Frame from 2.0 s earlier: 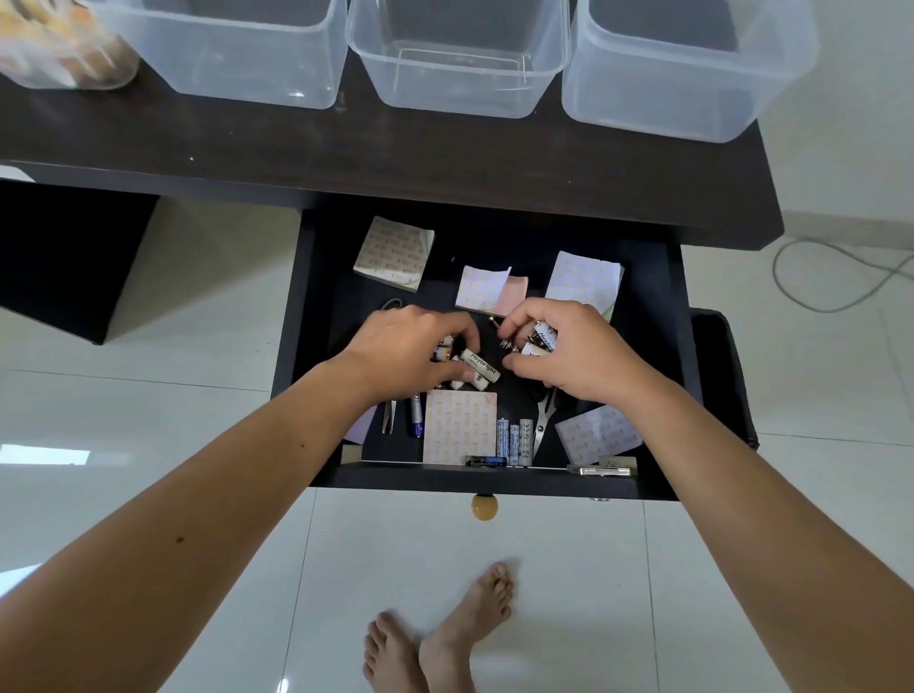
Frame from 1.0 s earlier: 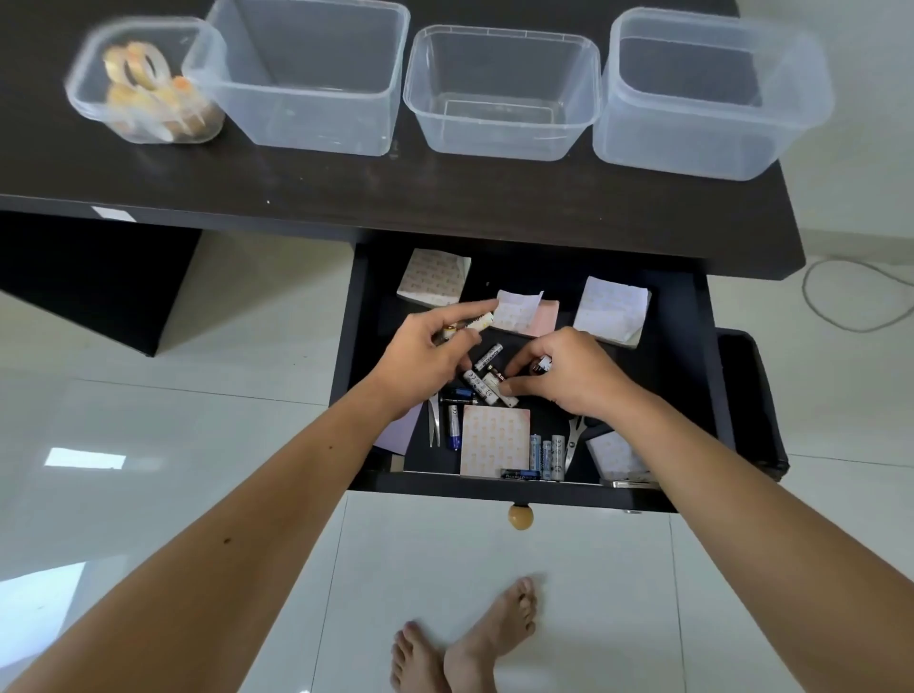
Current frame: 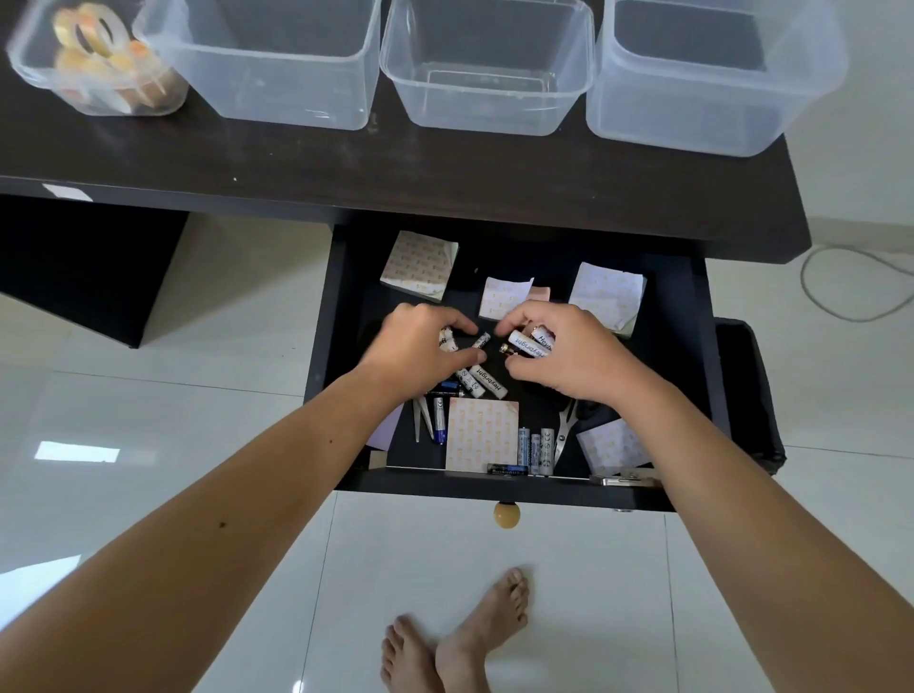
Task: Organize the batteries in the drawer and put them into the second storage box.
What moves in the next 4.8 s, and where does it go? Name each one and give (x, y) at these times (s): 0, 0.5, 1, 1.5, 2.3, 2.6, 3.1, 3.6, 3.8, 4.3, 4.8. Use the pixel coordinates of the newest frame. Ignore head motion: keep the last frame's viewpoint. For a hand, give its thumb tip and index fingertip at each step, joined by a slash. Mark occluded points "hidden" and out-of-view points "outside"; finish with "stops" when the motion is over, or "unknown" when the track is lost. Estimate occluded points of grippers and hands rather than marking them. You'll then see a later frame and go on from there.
bunch of batteries: (450, 342) (448, 331) (451, 368) (447, 370) (401, 320) (369, 314) (405, 335) (439, 383) (437, 381) (434, 375) (429, 378)
bunch of batteries: (531, 342) (527, 354) (525, 358) (537, 350) (507, 361) (476, 355) (488, 355) (560, 373) (569, 372) (569, 381) (578, 412)
left hand: (483, 350)/(475, 326) (478, 337)/(471, 335) (465, 379)/(477, 365) (461, 389)/(468, 369) (419, 325)/(451, 292) (396, 320)/(404, 296) (421, 351)/(426, 328) (459, 406)/(450, 387) (455, 409)/(459, 385) (453, 404)/(445, 387) (442, 400)/(445, 381)
right hand: (510, 365)/(499, 340) (487, 389)/(507, 370) (503, 385)/(507, 368) (506, 381)/(503, 362) (478, 391)/(482, 384) (439, 376)/(450, 372) (450, 374)/(463, 366) (530, 394)/(536, 385) (552, 401)/(547, 391) (541, 406)/(529, 397) (549, 462)/(539, 430)

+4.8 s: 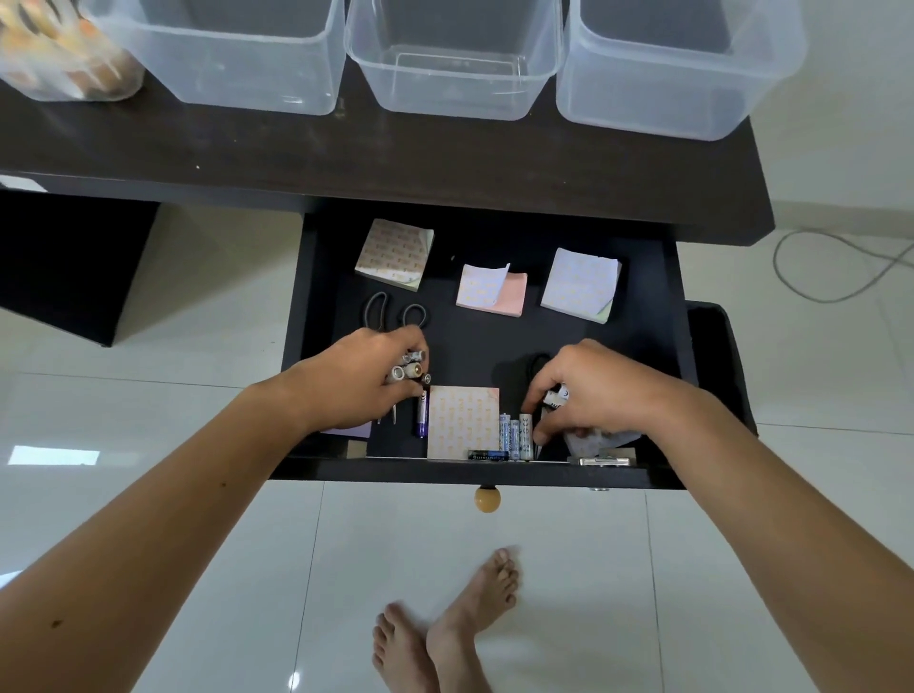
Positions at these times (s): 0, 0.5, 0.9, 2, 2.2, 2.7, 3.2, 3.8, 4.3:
bunch of batteries: (407, 367) (404, 382) (407, 388) (413, 385) (417, 390) (413, 359) (424, 371) stops
bunch of batteries: (556, 396) (544, 385) (548, 366) (547, 370) (547, 373) (534, 398) (541, 380) (531, 405) (540, 390)
left hand: (421, 388)/(423, 369) (429, 419)/(412, 391) (423, 422)/(430, 385) (435, 417)/(431, 382) (439, 428)/(431, 392) (444, 375)/(442, 370) (451, 386)/(448, 381) (449, 392)/(449, 379) (453, 388)/(455, 368)
right hand: (528, 446)/(517, 415) (522, 424)/(517, 403) (519, 396)/(523, 383) (516, 406)/(526, 389) (516, 412)/(523, 392) (505, 443)/(505, 415) (513, 410)/(508, 392) (510, 451)/(512, 420) (521, 423)/(520, 407)

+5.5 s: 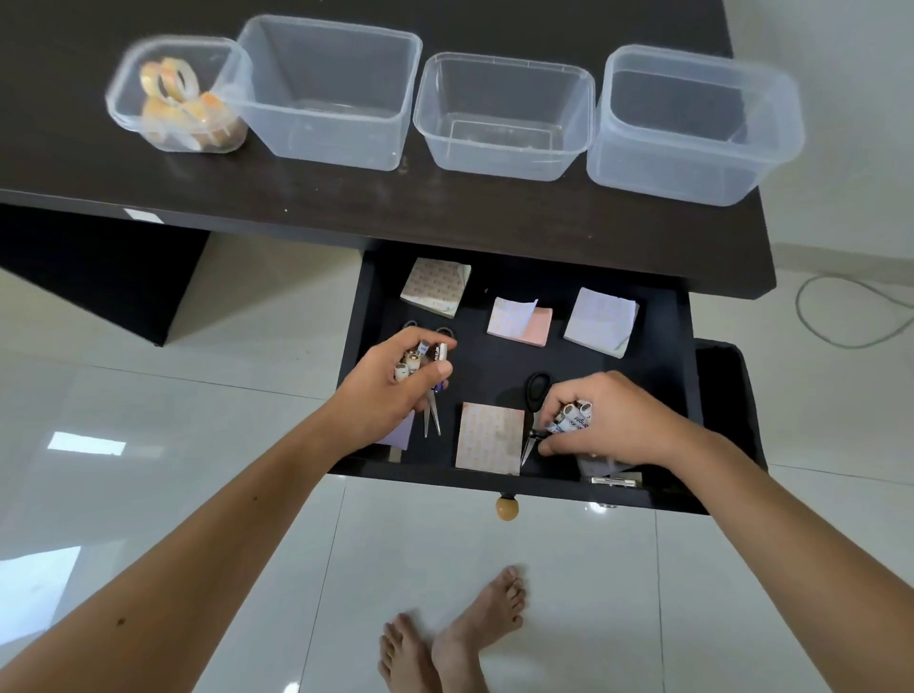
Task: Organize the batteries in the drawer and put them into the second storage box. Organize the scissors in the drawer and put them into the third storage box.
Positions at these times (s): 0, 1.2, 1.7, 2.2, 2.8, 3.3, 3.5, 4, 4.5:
bunch of batteries: (418, 361) (257, 58) (306, 61) (311, 118) stops
bunch of batteries: (570, 417) (343, 57) (360, 62) (358, 121) stops
large black-handled scissors: (430, 396) (430, 396) (430, 396) (430, 396) (430, 396) (430, 396) (430, 396) (428, 369) (426, 363)
small black-handled scissors: (536, 414) (536, 414) (536, 414) (536, 414) (536, 414) (536, 414) (536, 414) (545, 406) (550, 392)
left hand: (444, 364)/(451, 344) (252, 7)/outside (304, 18)/(310, 3) (292, 3)/outside (414, 243)/(422, 215) (457, 385)/(465, 354) (449, 375)/(419, 316) (443, 385)/(403, 319) (439, 375)/(427, 322)
right hand: (539, 452)/(544, 430) (268, 57)/(286, 32) (318, 59)/(316, 39) (336, 31)/(336, 11) (500, 262)/(506, 249) (558, 426)/(555, 398) (554, 428)/(545, 387) (553, 428)/(537, 370) (555, 411)/(541, 362)

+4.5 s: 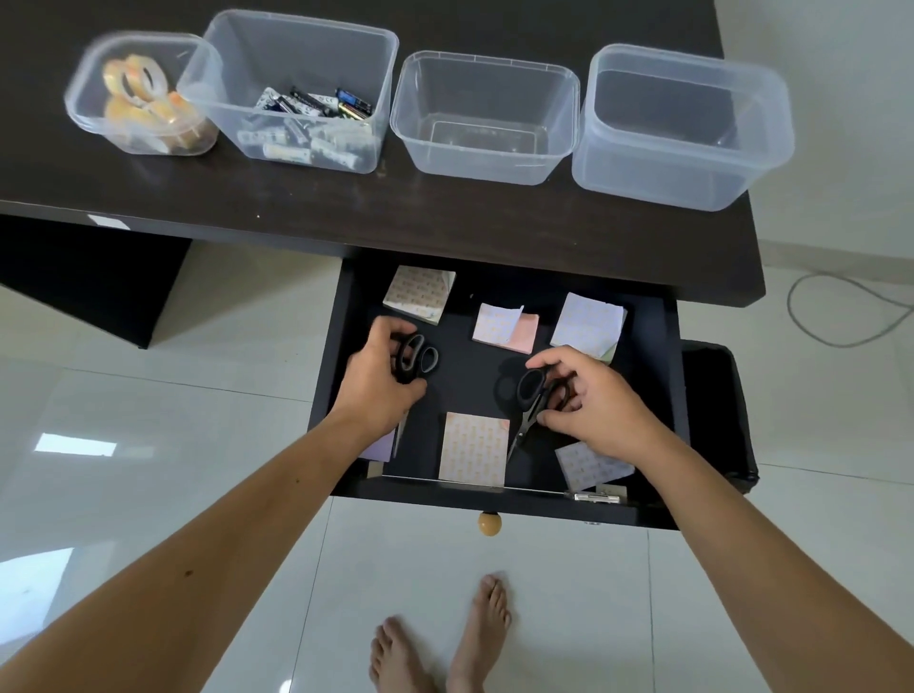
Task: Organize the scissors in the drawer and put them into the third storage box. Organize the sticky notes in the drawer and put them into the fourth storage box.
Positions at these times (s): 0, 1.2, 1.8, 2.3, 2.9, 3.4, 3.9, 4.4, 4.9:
large black-handled scissors: (410, 372) (462, 63) (469, 145) stops
small black-handled scissors: (536, 402) (589, 262) (566, 71) (486, 139) stops
pale pink square sticky note pad: (474, 450) (474, 450) (474, 450) (474, 450) (474, 450) (474, 450) (472, 444) (473, 417) (464, 401)
lavender-white square sticky note pad: (588, 326) (588, 326) (588, 326) (588, 326) (588, 326) (583, 325) (560, 356) (560, 373) (529, 387)
left hand: (422, 384)/(409, 330) (462, 58)/outside (425, 16)/outside (426, 266)/(428, 243) (469, 402)/(472, 365) (463, 463)/(476, 390) (456, 449)/(469, 412) (457, 415)/(467, 386) (453, 389)/(464, 358)
right hand: (540, 421)/(526, 372) (617, 248)/(619, 199) (591, 43)/outside (518, 78)/(512, 63) (554, 332)/(553, 319) (572, 339)/(579, 313) (545, 377)/(561, 330) (540, 390)/(563, 347) (542, 382)/(540, 355)

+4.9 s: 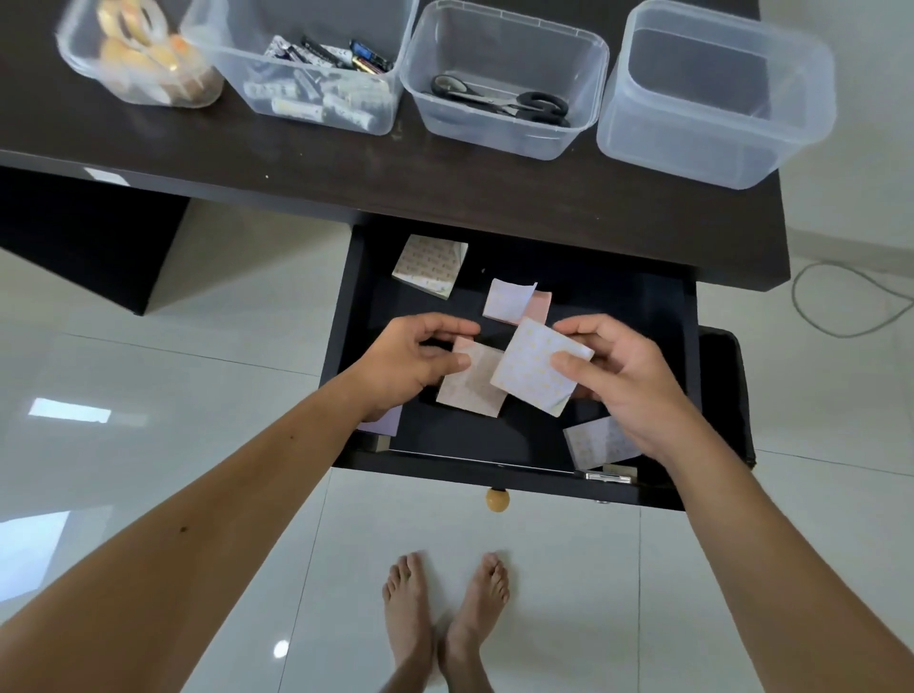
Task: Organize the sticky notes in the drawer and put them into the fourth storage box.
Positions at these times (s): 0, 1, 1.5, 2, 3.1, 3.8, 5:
pale pink square sticky note pad: (474, 377) (401, 377) (396, 373) (392, 365) (462, 398) (450, 401) (440, 394)
lavender-white square sticky note pad: (541, 366) (437, 403) (437, 395) (434, 385) (469, 360) (426, 361) (423, 348)
yellowish patterned square sticky note pad: (430, 264) (430, 264) (428, 264) (436, 286) (517, 358) (467, 359) (464, 352)
small pink sticky note pad: (517, 303) (517, 303) (517, 303) (517, 303) (517, 303) (536, 306) (543, 356)
left hand: (464, 365)/(476, 334) (426, 399)/(442, 359) (421, 392)/(437, 353) (418, 385)/(432, 344) (466, 362)/(480, 321) (459, 391)/(459, 324) (453, 377)/(459, 316)
right hand: (556, 360)/(555, 333) (461, 306)/(459, 301) (437, 295)/(456, 248) (438, 308)/(471, 260) (537, 366)/(546, 329) (543, 304)/(565, 282) (553, 354)/(565, 320)

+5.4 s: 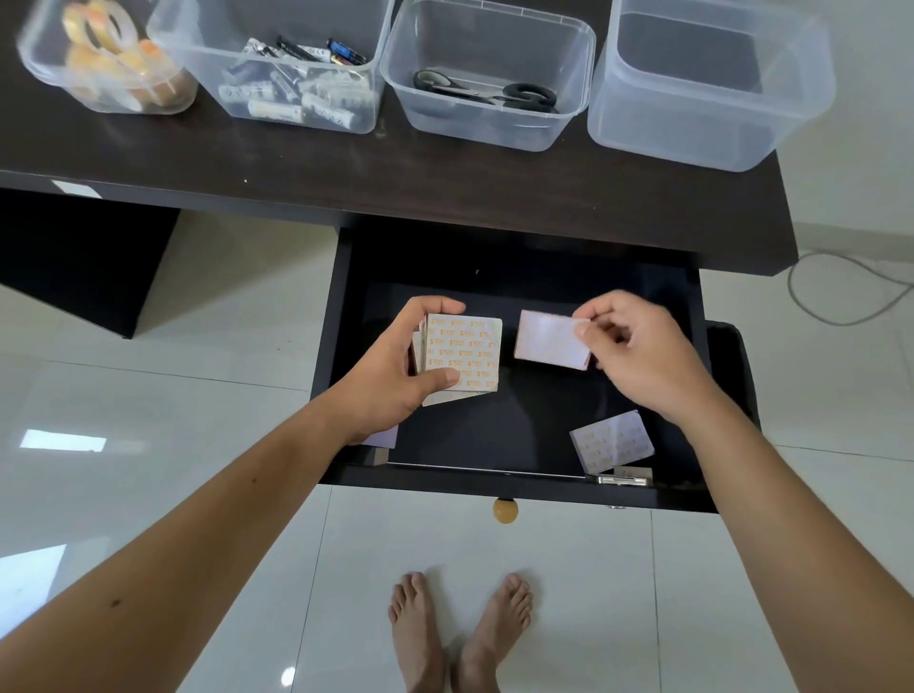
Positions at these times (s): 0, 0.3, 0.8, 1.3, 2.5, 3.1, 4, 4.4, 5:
pale pink square sticky note pad: (446, 397) (455, 404) (452, 402) (451, 404) (442, 392) (312, 354) (323, 353) (419, 372) (522, 325)
lavender-white square sticky note pad: (421, 350) (436, 355) (429, 354) (430, 355) (409, 339) (272, 303) (273, 299) (379, 313) (494, 240)
yellowish patterned square sticky note pad: (463, 353) (479, 379) (475, 380) (475, 382) (466, 367) (343, 327) (348, 322) (452, 342) (577, 302)
small pink sticky note pad: (553, 340) (495, 341) (484, 343) (486, 346) (427, 328) (279, 288) (279, 283) (391, 295) (525, 197)
small patterned lilac sticky note pad: (611, 442) (611, 442) (611, 442) (613, 446) (474, 329) (319, 283) (322, 273) (403, 289) (542, 184)
plain purple sticky note pad: (383, 437) (383, 437) (383, 437) (383, 437) (383, 437) (373, 409) (450, 374) (470, 283) (611, 209)
left hand: (453, 381)/(459, 314) (465, 385)/(470, 312) (459, 377)/(470, 315) (461, 378)/(472, 318) (449, 367)/(451, 298) (320, 325)/(306, 257) (324, 323)/(311, 256) (423, 341)/(417, 263) (544, 280)/(517, 164)
right hand: (582, 327)/(573, 322) (524, 328)/(517, 322) (560, 405)/(548, 387) (597, 447)/(584, 432) (463, 315)/(473, 298) (384, 397)/(383, 355) (475, 375)/(456, 342) (504, 295)/(501, 272) (638, 223)/(593, 234)

